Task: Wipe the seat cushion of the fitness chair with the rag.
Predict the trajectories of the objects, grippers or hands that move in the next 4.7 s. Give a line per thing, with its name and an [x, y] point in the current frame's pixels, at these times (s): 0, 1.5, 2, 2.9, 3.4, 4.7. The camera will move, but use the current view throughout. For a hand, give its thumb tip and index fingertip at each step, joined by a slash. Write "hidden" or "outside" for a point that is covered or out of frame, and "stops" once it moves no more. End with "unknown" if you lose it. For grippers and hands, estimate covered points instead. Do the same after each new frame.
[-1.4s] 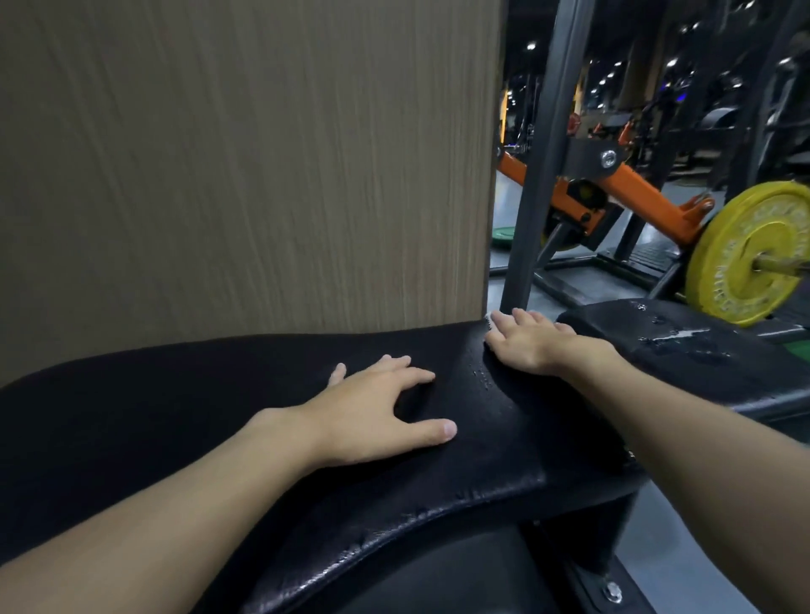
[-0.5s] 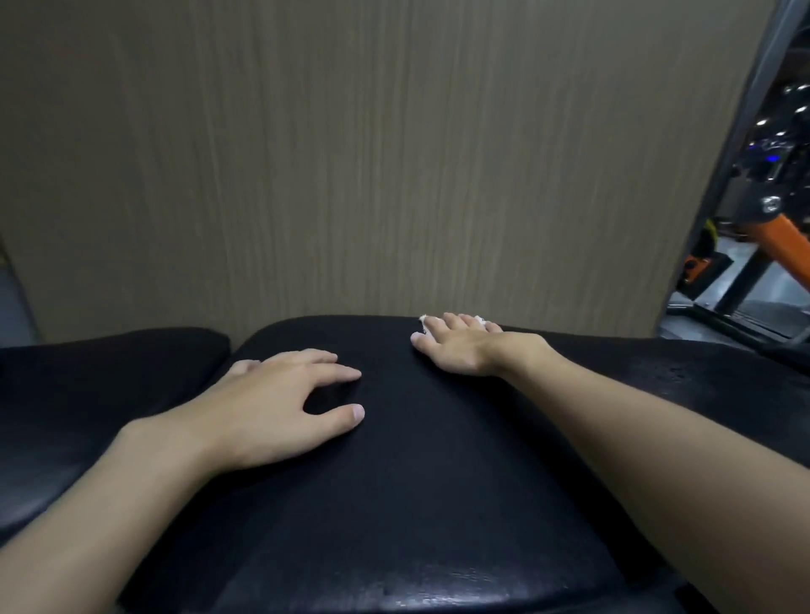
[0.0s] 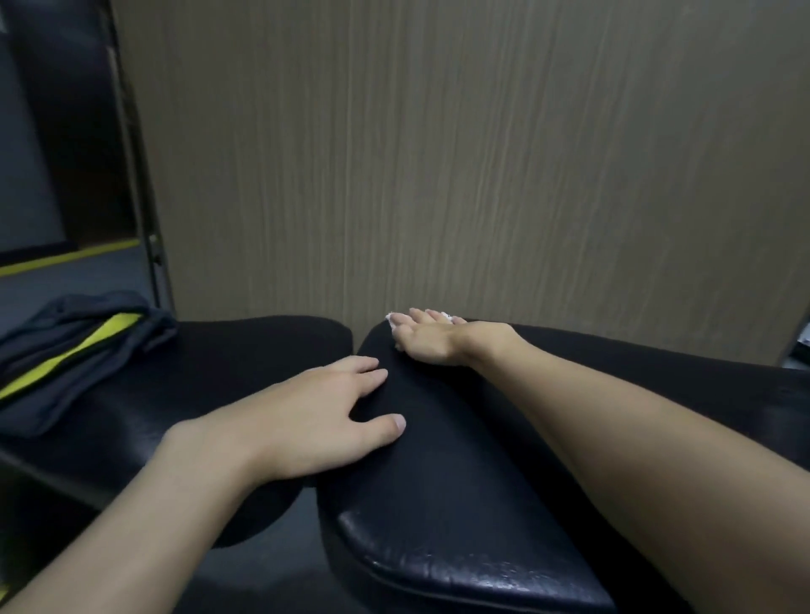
white rag: [418, 318] [700, 393] outside outside [649, 423] [513, 522]
left hand: [406, 414]/[393, 359] [782, 498]/[720, 433] outside outside [594, 512]/[557, 446] [446, 447]/[476, 445]
right hand: [399, 329]/[392, 314] [712, 398]/[674, 369] outside outside [626, 445]/[601, 404] [533, 566]/[484, 471]

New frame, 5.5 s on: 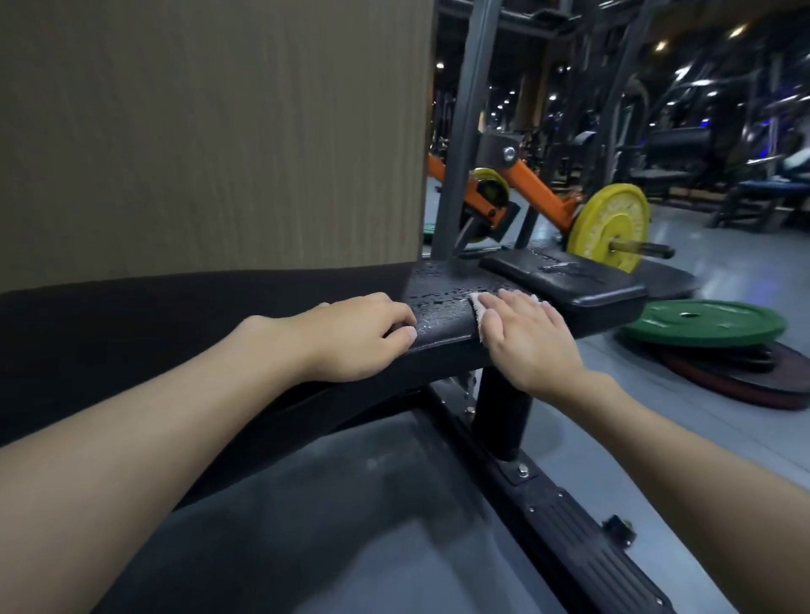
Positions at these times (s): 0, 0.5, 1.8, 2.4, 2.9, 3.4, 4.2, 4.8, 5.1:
white rag: [482, 313] [502, 280] hidden hidden [265, 278] [145, 288] outside outside outside
left hand: [413, 328]/[415, 335] [389, 320]/[392, 279] [323, 284]/[301, 262] [225, 297]/[207, 269] [125, 311]/[100, 280] [23, 322]/outside outside outside outside
right hand: [493, 306]/[478, 296] [486, 287]/[501, 294] [413, 258]/[423, 280] [324, 263]/[342, 288] [245, 270]/[277, 288] [142, 271]/[158, 288] outside outside outside

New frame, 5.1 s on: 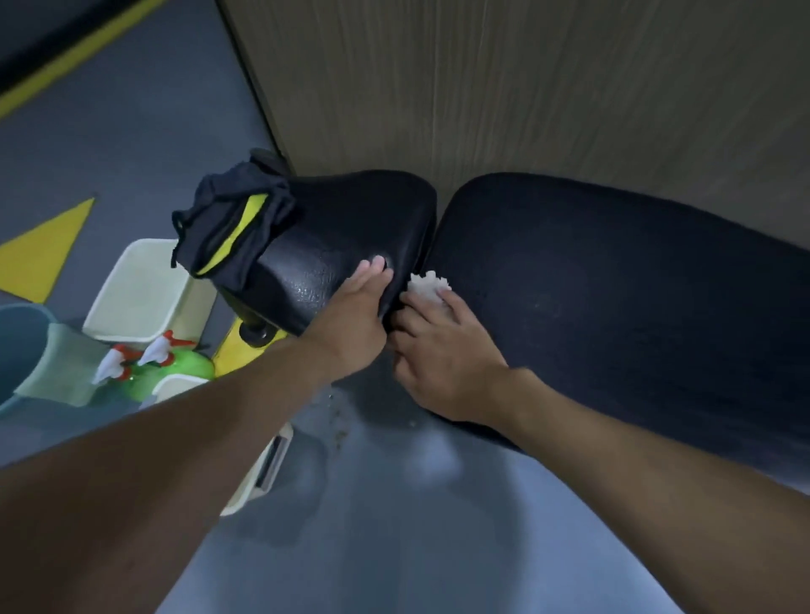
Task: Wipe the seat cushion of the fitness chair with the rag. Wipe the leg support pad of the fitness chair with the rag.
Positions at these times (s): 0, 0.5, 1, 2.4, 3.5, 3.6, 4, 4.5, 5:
white rag: [429, 289] [462, 392] [556, 427] outside outside outside outside outside outside
left hand: [369, 308]/[382, 261] [405, 326]/[451, 324] [474, 365]/[491, 351] outside outside outside outside outside outside
right hand: [399, 355]/[399, 347] [458, 447]/[441, 400] [550, 447]/[586, 422] outside outside outside outside outside outside

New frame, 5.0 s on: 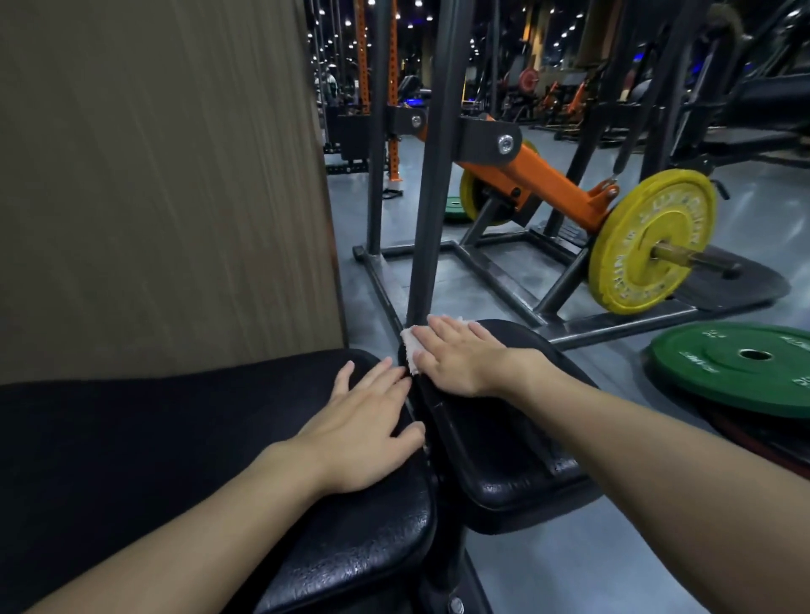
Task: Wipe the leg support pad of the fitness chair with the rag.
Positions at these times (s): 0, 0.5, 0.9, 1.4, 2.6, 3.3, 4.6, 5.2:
white rag: [415, 344] [483, 421] [459, 350] [510, 390] [500, 331] [542, 359] [580, 376] [535, 341]
left hand: [423, 417]/[411, 367] [431, 426]/[415, 372] [468, 505]/[418, 379] [471, 503]/[418, 377] [472, 500]/[418, 375] [472, 500]/[420, 368] [478, 493]/[427, 368] [474, 485]/[408, 400]
right hand: [417, 348]/[416, 324] [492, 459]/[470, 398] [461, 367]/[455, 334] [522, 413]/[504, 378] [502, 342]/[502, 314] [541, 374]/[543, 343] [573, 385]/[583, 380] [529, 353]/[543, 329]

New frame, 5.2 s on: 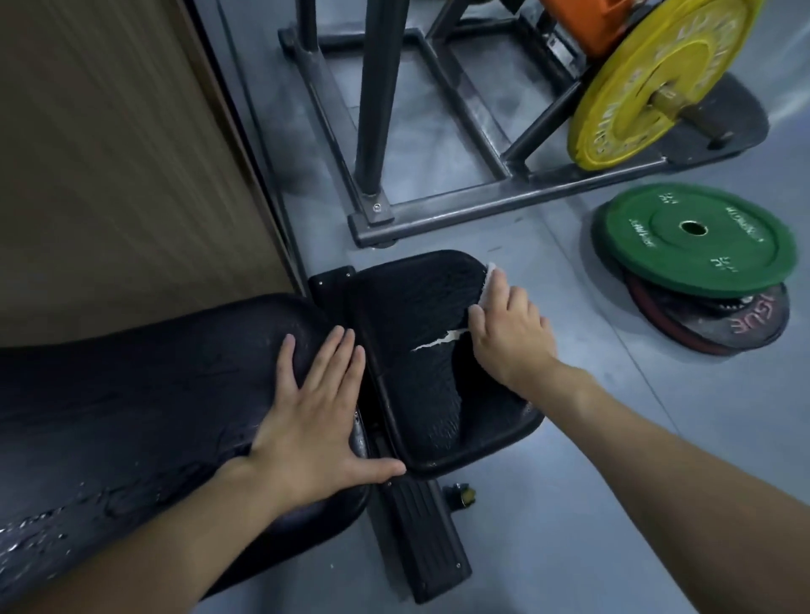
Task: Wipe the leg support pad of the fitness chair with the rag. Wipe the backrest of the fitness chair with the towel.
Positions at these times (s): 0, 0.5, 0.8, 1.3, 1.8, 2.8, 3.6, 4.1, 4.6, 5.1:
white rag: [487, 285] [435, 287] [402, 288] [345, 291] [378, 339] [492, 382] [487, 317] [131, 421] hidden hidden
left hand: [407, 462]/[351, 353] [409, 464]/[345, 352] [410, 463]/[331, 339] [409, 461]/[305, 349] [346, 423]/[308, 353] [425, 405]/[420, 362] [429, 383]/[427, 351] [132, 419]/[202, 394] unknown
right hand: [478, 304]/[498, 268] [425, 258]/[424, 251] [364, 287]/[347, 270] [343, 352]/[361, 342] [372, 425]/[372, 398] [504, 429]/[481, 396] [476, 363]/[460, 326] [184, 464]/[129, 440] unknown

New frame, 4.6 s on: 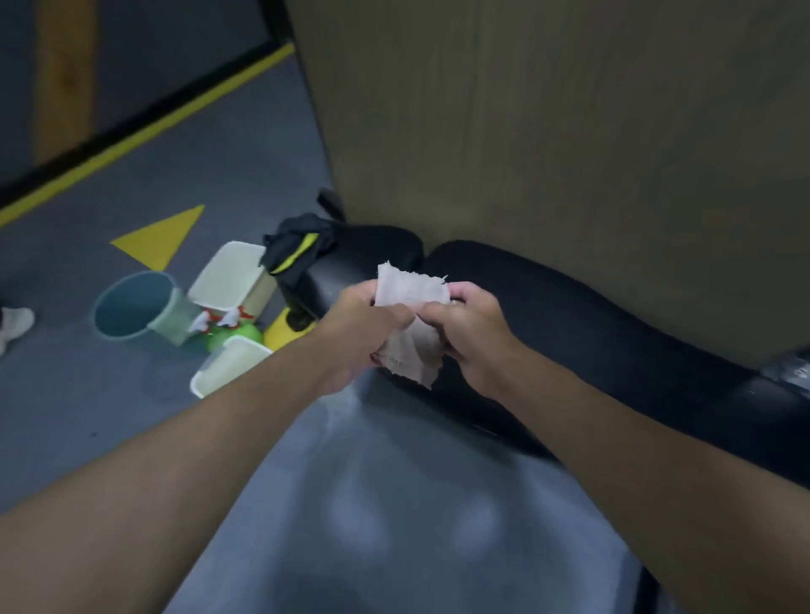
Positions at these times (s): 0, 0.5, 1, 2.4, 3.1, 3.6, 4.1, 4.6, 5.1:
white rag: [410, 322] [228, 236] [236, 229] [306, 235] [309, 234] [308, 228] [304, 231] stops
dark gray towel with yellow stripe: [296, 247] [296, 247] [311, 245] [364, 250] [350, 275] [377, 233] [348, 291] [401, 230] [356, 288]
left hand: [409, 317]/[420, 309] [230, 235]/[220, 242] [229, 224]/[228, 231] [295, 241]/[313, 227] [302, 242]/[317, 226] [316, 253]/[328, 240] [312, 249]/[326, 238] stops
right hand: [418, 315]/[426, 299] [279, 235]/[288, 230] [265, 243]/[285, 220] [333, 234]/[347, 213] [316, 269]/[329, 239] [349, 225]/[366, 207] [311, 297]/[328, 267] [375, 224]/[395, 208] [323, 293]/[346, 260]

